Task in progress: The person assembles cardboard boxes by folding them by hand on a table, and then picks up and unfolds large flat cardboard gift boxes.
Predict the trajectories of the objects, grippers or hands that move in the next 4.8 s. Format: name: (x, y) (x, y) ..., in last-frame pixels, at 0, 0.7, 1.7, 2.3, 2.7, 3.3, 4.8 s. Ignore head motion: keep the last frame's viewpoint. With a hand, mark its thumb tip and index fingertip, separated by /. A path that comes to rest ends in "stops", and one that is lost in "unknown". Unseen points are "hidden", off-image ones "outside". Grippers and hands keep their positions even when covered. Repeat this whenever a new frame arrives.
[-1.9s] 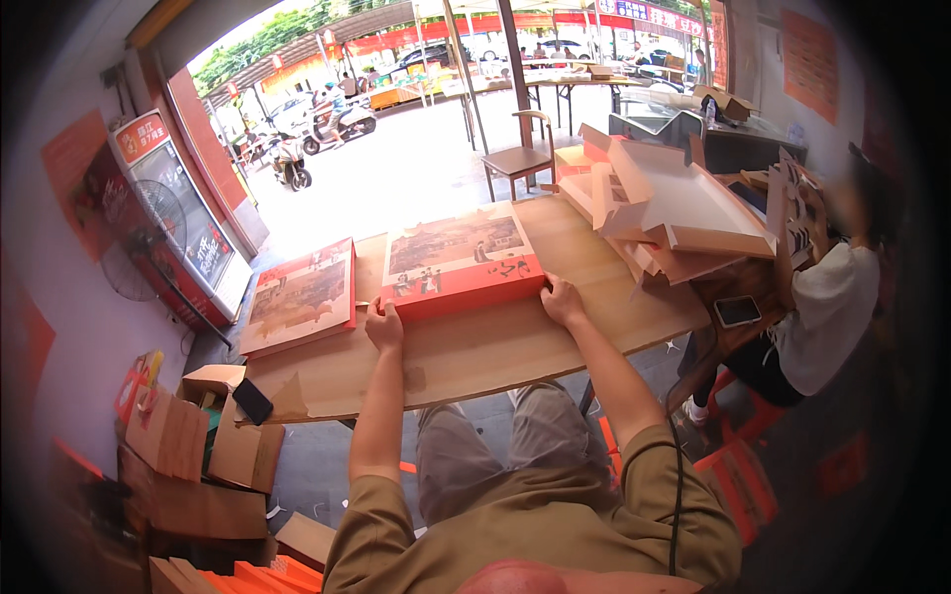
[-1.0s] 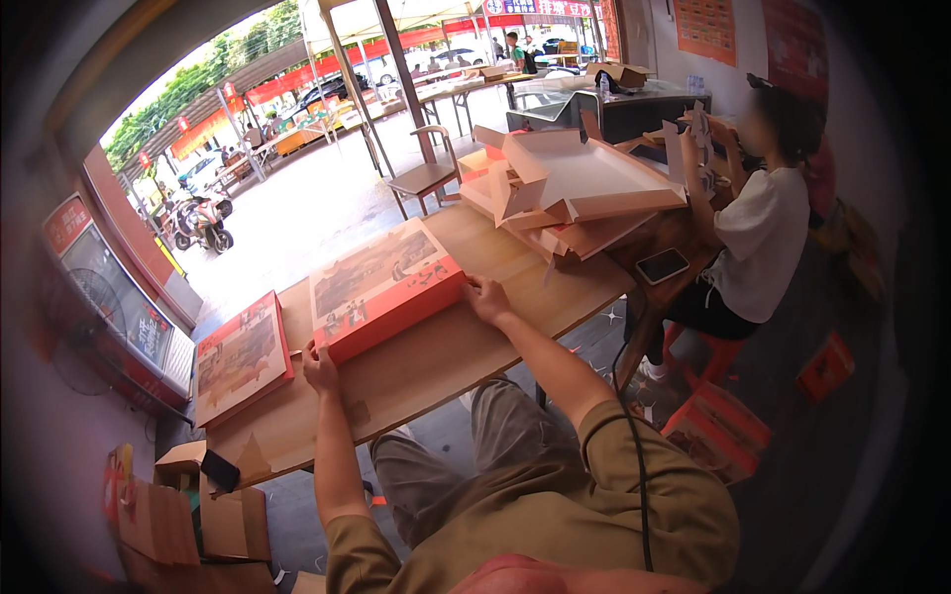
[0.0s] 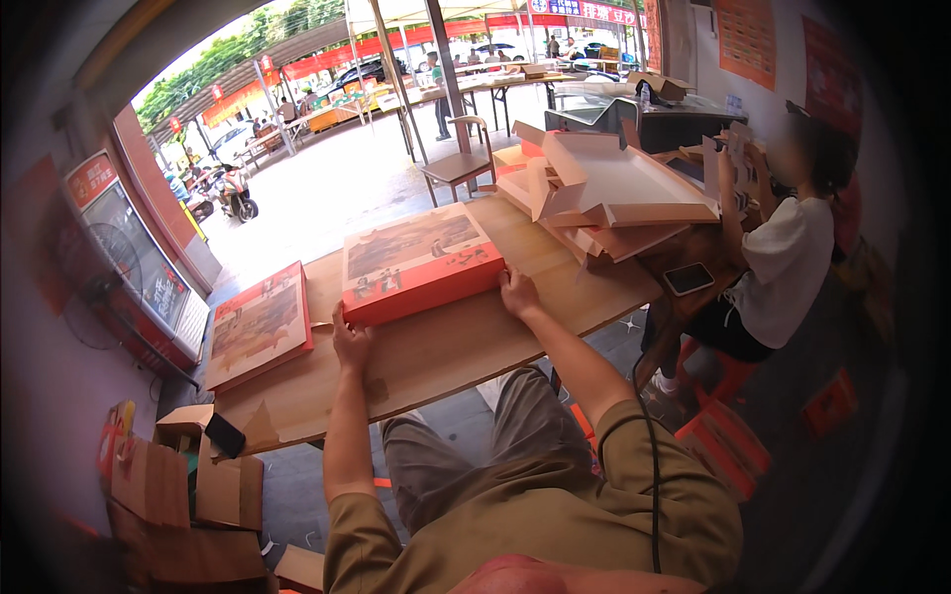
red illustrated gift box lid: (419, 261) (423, 263) (423, 262) (423, 265) (420, 263) (419, 267) (397, 226)
red gift box base with compartments: hidden hidden hidden (431, 310) (431, 310) (431, 310) (432, 279)
left hand: (358, 320)/(339, 299) (360, 317)/(344, 301) (371, 316)/(343, 300) (351, 312)/(347, 313) (343, 311)/(352, 328) (346, 313)/(356, 330) (353, 315)/(335, 315)
right hand: (502, 269)/(503, 264) (498, 261)/(508, 269) (509, 263)/(509, 258) (509, 258)/(511, 266) (506, 253)/(511, 274) (508, 255)/(511, 277) (478, 297)/(486, 282)

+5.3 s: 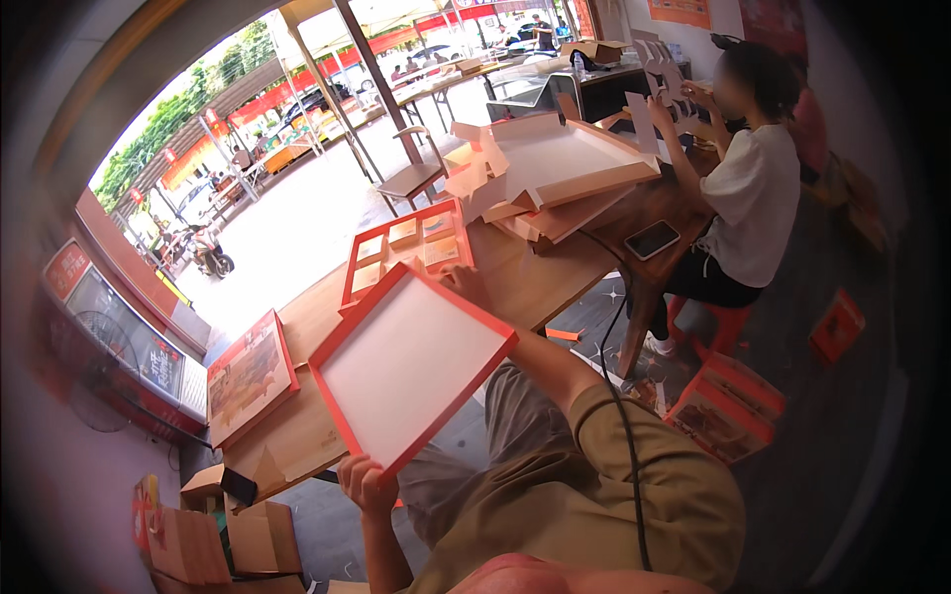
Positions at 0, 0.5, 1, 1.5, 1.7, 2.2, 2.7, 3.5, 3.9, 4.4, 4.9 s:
red illustrated gift box lid: (410, 365) (425, 385) (430, 389) (426, 395) (420, 400) (425, 407) (437, 392) (434, 386) (426, 388) (458, 411) (442, 428)
left hand: (389, 458)/(377, 474) (432, 491)/(430, 491) (430, 498)/(428, 492) (452, 497)/(443, 490) (460, 498)/(448, 492) (462, 502)/(455, 499) (461, 498)/(460, 493) (465, 498)/(471, 491) (494, 500)/(499, 488) (388, 484)/(350, 475) (384, 489)/(352, 484)
right hand: (438, 300)/(439, 287) (467, 278)/(458, 279) (519, 410)/(517, 390) (522, 412)/(515, 405) (518, 418)/(510, 411) (527, 410)/(515, 403) (542, 398)/(528, 387) (560, 396)/(519, 403) (514, 456)/(506, 449) (562, 353)/(551, 346) (548, 377)/(537, 371)

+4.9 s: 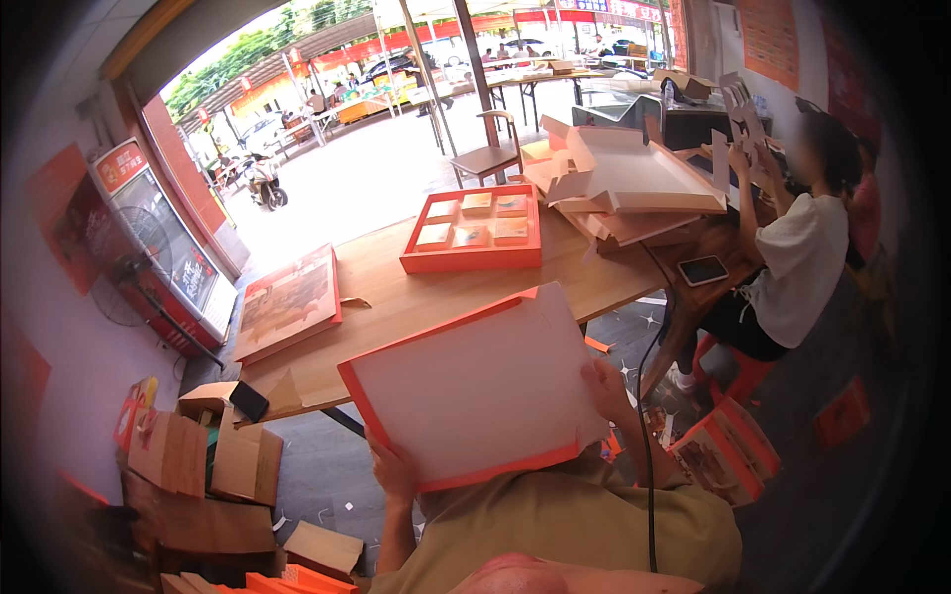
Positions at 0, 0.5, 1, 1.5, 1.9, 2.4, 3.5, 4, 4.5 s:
red illustrated gift box lid: (473, 391) (461, 410) (462, 399) (449, 399) (456, 396) (454, 396) (431, 339) (481, 339) (485, 342)
left hand: (396, 438)/(366, 425) (395, 443)/(360, 422) (377, 443)/(349, 427) (344, 443)/(335, 447) (337, 444)/(349, 447) (322, 445)/(342, 438) (375, 437)/(380, 422) (398, 432)/(376, 422) (430, 434)/(401, 410)
right hand: (584, 367)/(574, 360) (563, 405)/(556, 390) (572, 387)/(563, 375) (578, 372)/(572, 370) (592, 355)/(583, 362) (586, 343)/(577, 356) (492, 408)/(490, 375) (545, 383)/(548, 346) (560, 374)/(566, 323)

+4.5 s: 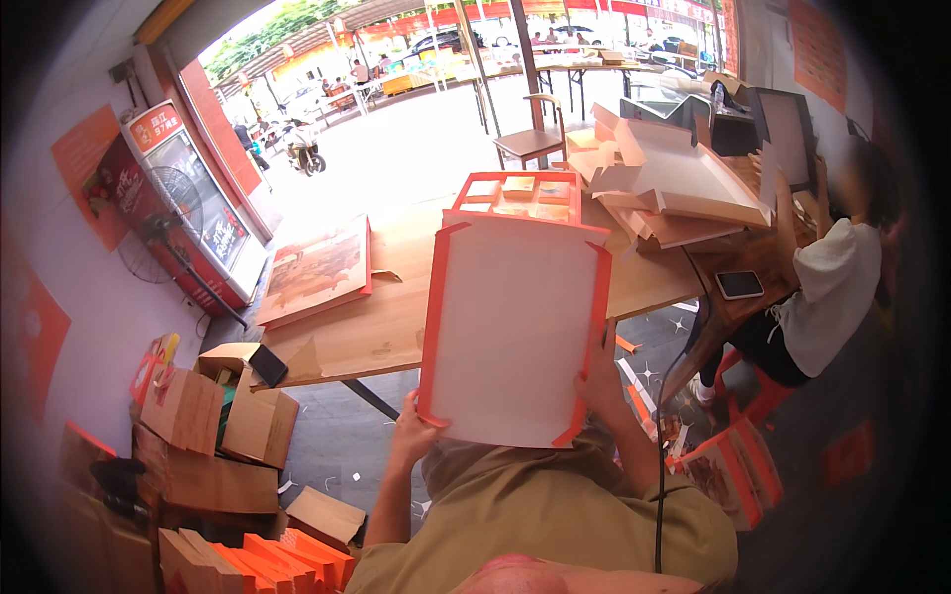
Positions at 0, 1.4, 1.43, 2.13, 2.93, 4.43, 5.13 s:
red illustrated gift box lid: (514, 330) (507, 355) (507, 355) (499, 353) (486, 352) (496, 362) (486, 365)
left hand: (448, 417)/(421, 389) (442, 416)/(423, 399) (439, 415)/(421, 398) (398, 413)/(400, 400) (373, 408)/(377, 407) (379, 426)/(381, 437) (362, 414)/(366, 412)
right hand: (586, 371)/(598, 320) (599, 354)/(605, 332) (599, 354)/(604, 332) (618, 346)/(611, 333) (607, 336)/(613, 324) (634, 326)/(635, 331) (655, 330)/(641, 332)

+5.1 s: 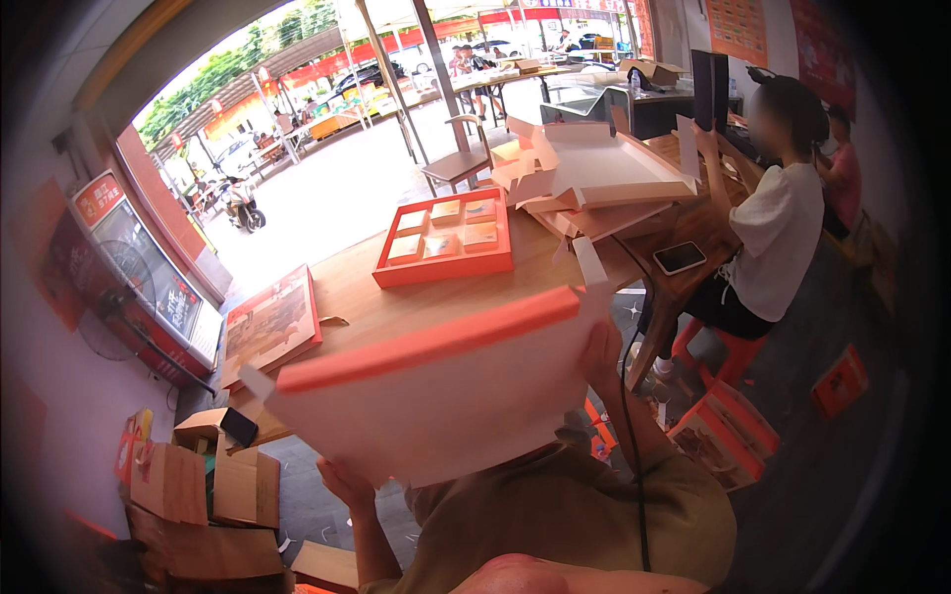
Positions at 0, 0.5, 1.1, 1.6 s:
red illustrated gift box lid: (438, 389) (442, 426) (458, 399) (474, 395)
left hand: (333, 457)/(337, 455) (266, 463)/(278, 455) (328, 424)/(338, 425) (359, 438)/(359, 421)
right hand: (597, 322)/(584, 327) (591, 344)/(579, 344) (596, 332)/(595, 349) (614, 322)/(614, 340)

